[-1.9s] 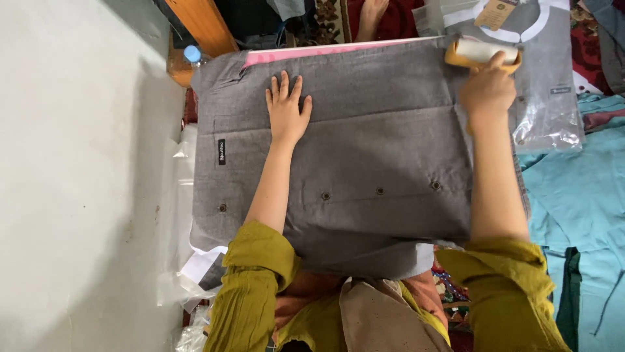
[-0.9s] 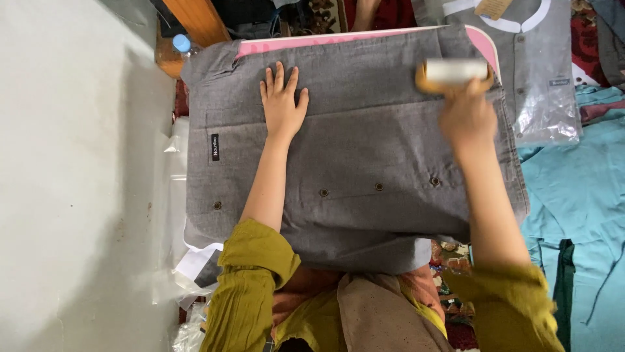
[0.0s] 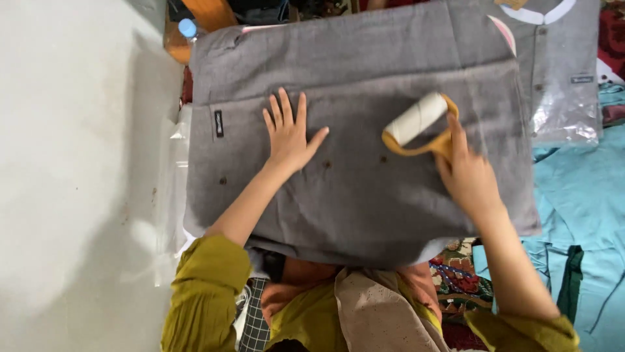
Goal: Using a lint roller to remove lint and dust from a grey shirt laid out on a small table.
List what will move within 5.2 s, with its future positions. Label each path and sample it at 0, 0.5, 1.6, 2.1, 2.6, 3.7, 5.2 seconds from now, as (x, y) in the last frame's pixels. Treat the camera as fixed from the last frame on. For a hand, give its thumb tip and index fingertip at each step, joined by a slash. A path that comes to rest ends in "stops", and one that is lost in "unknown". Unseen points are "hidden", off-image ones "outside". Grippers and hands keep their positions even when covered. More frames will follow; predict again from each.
yellow-handled lint roller: (423, 129) (510, 115) (449, 171) (421, 125) (381, 67) (343, 100) (579, 109)
grey shirt with white collar: (342, 145) (330, 121) (325, 119) (325, 119) (325, 119) (325, 119) (369, 113)
left hand: (326, 130)/(301, 96) (298, 56)/(267, 32) (328, 111)/(302, 80) (327, 110)/(302, 80) (323, 106)/(303, 79) (274, 88)/(252, 68) (388, 86)/(367, 50)
right hand: (436, 159)/(450, 117) (517, 156)/(538, 137) (467, 189)/(466, 193) (428, 148)/(432, 151) (389, 97)/(390, 84) (357, 133)/(350, 108) (588, 148)/(602, 130)

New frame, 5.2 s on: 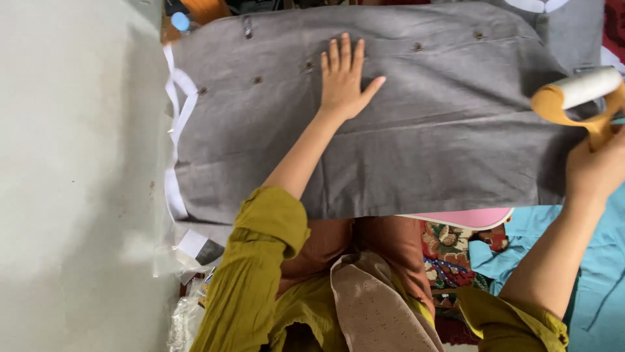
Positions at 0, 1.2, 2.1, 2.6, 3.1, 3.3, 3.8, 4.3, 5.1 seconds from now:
yellow-handled lint roller: (584, 101) (399, 27) (293, 61) (362, 154) (201, 91) (254, 124) (200, 164) (281, 181) (166, 177)
left hand: (382, 78)/(361, 40) (191, 88)/(182, 82) (178, 87)/(192, 85) (158, 84)/(187, 73) (146, 86)/(187, 73) (145, 87)/(189, 74) (144, 95)/(189, 95) (166, 91)/(191, 87) (166, 88)/(184, 78)
right hand: (592, 142)/(607, 123) (400, 45)/(417, 21) (308, 71)/(317, 62) (390, 166)/(394, 156) (226, 98)/(237, 90) (276, 129)/(279, 97) (243, 163)/(251, 149) (329, 189)/(325, 178) (227, 179)/(232, 168)

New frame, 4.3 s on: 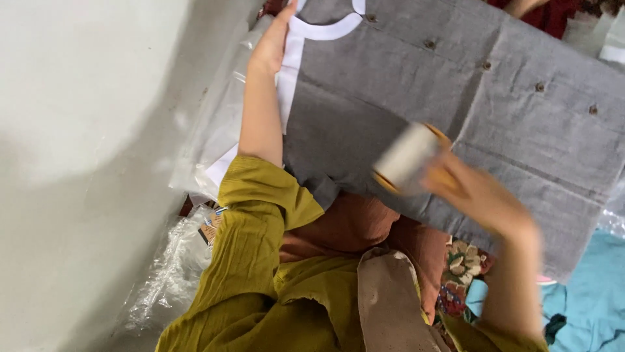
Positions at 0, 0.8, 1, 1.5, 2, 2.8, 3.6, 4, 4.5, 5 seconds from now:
yellow-handled lint roller: (414, 161) (354, 107) (435, 182) (540, 148) (530, 181) (584, 272) (621, 287) stops
grey shirt with white collar: (467, 111) (461, 112) (457, 111) (458, 109) (454, 111) (480, 110) (502, 91) (501, 93) (501, 98) (514, 79)
left hand: (297, 1)/(316, 10) outside outside outside (298, 2)/(294, 7) (413, 170)/(441, 138) (468, 98)/(482, 66) (460, 95)/(475, 67) (463, 91)/(473, 61) (444, 39)/(442, 8)
right hand: (433, 187)/(426, 174) (340, 131)/(346, 121) (445, 210)/(442, 200) (539, 164)/(549, 167) (527, 208)/(553, 189) (565, 278)/(600, 285) (364, 200)/(367, 173) (390, 250)/(377, 219) (423, 297)/(414, 281) (602, 207)/outside

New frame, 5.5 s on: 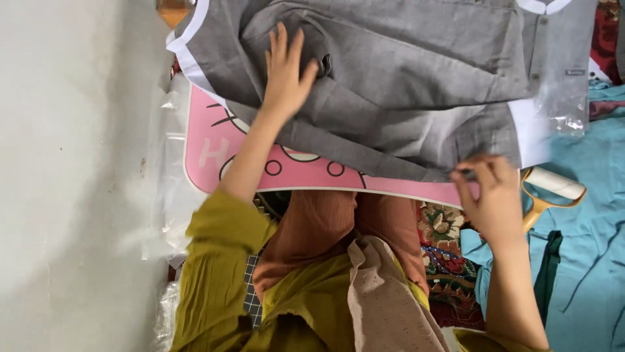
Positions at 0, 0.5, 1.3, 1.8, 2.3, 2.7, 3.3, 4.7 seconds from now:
yellow-handled lint roller: (550, 191) (550, 191) (561, 198) (522, 191) (267, 105) (471, 198) (282, 132) (492, 184)
grey shirt with white collar: (376, 64) (375, 85) (370, 93) (368, 92) (376, 95) (370, 94) (379, 92) (350, 113)
left hand: (316, 65)/(303, 36) (301, 177)/(298, 170) (304, 179)/(268, 129) (292, 165)/(254, 123) (238, 155)/(224, 131) (258, 148)/(254, 138) (246, 160)/(230, 133) (261, 202)/(262, 208)
right hand: (459, 177)/(461, 169) (428, 182)/(458, 143) (538, 210)/(573, 212) (537, 221)/(527, 210) (283, 105)/(308, 124) (492, 200)/(523, 241) (297, 124)/(318, 142) (515, 214)/(514, 213)

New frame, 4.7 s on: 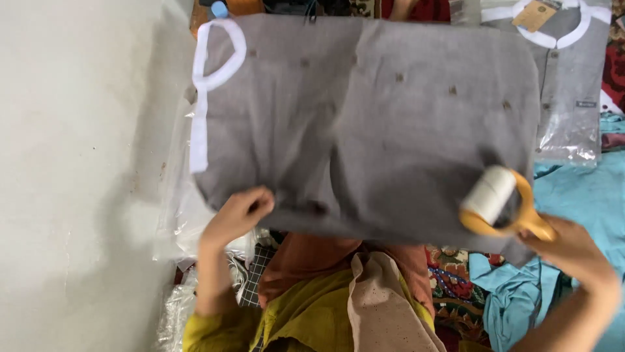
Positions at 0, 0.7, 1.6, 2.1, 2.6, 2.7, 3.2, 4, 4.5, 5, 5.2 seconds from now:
yellow-handled lint roller: (498, 203) (443, 122) (479, 188) (481, 187) (484, 184) (486, 182) (486, 180) (486, 179) (457, 165) (266, 92) (263, 91)
grey shirt with white collar: (361, 127) (366, 136) (367, 161) (362, 157) stops
left hand: (272, 207)/(272, 213) (338, 133)/(325, 98) (347, 213)/(330, 175) stops
right hand: (521, 235)/(520, 234) (469, 153)/(473, 134) (490, 218)/(489, 204) (488, 215)/(489, 203) (489, 210)/(491, 196) (490, 209)/(493, 199) (493, 209)/(495, 205) (493, 207)/(497, 204) (471, 184)/(471, 190) (274, 94)/(290, 90) (274, 99)/(287, 104)

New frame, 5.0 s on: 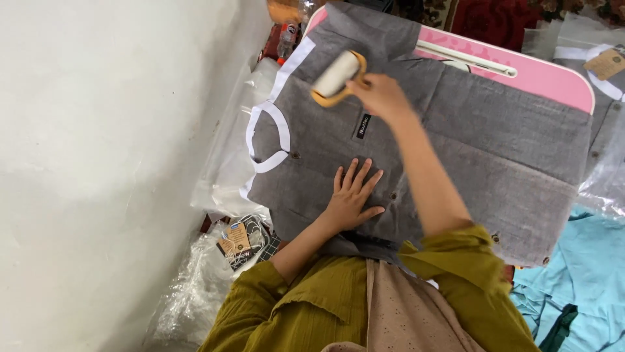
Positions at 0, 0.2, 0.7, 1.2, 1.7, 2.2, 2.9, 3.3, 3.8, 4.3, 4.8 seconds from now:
yellow-handled lint roller: (341, 80) (338, 79) (465, 169) (321, 84) (455, 163) (492, 189) (500, 202) (484, 142) (506, 180) (518, 152) (539, 196)
right hand: (349, 84)/(361, 84) (348, 88)/(355, 96) (481, 175)/(489, 192) (330, 91)/(340, 103) (470, 169)/(486, 195) (505, 201)/(507, 231) (513, 214)/(525, 251) (493, 147)/(500, 182) (518, 190)/(527, 229) (525, 162)/(525, 199) (549, 206)/(546, 241)

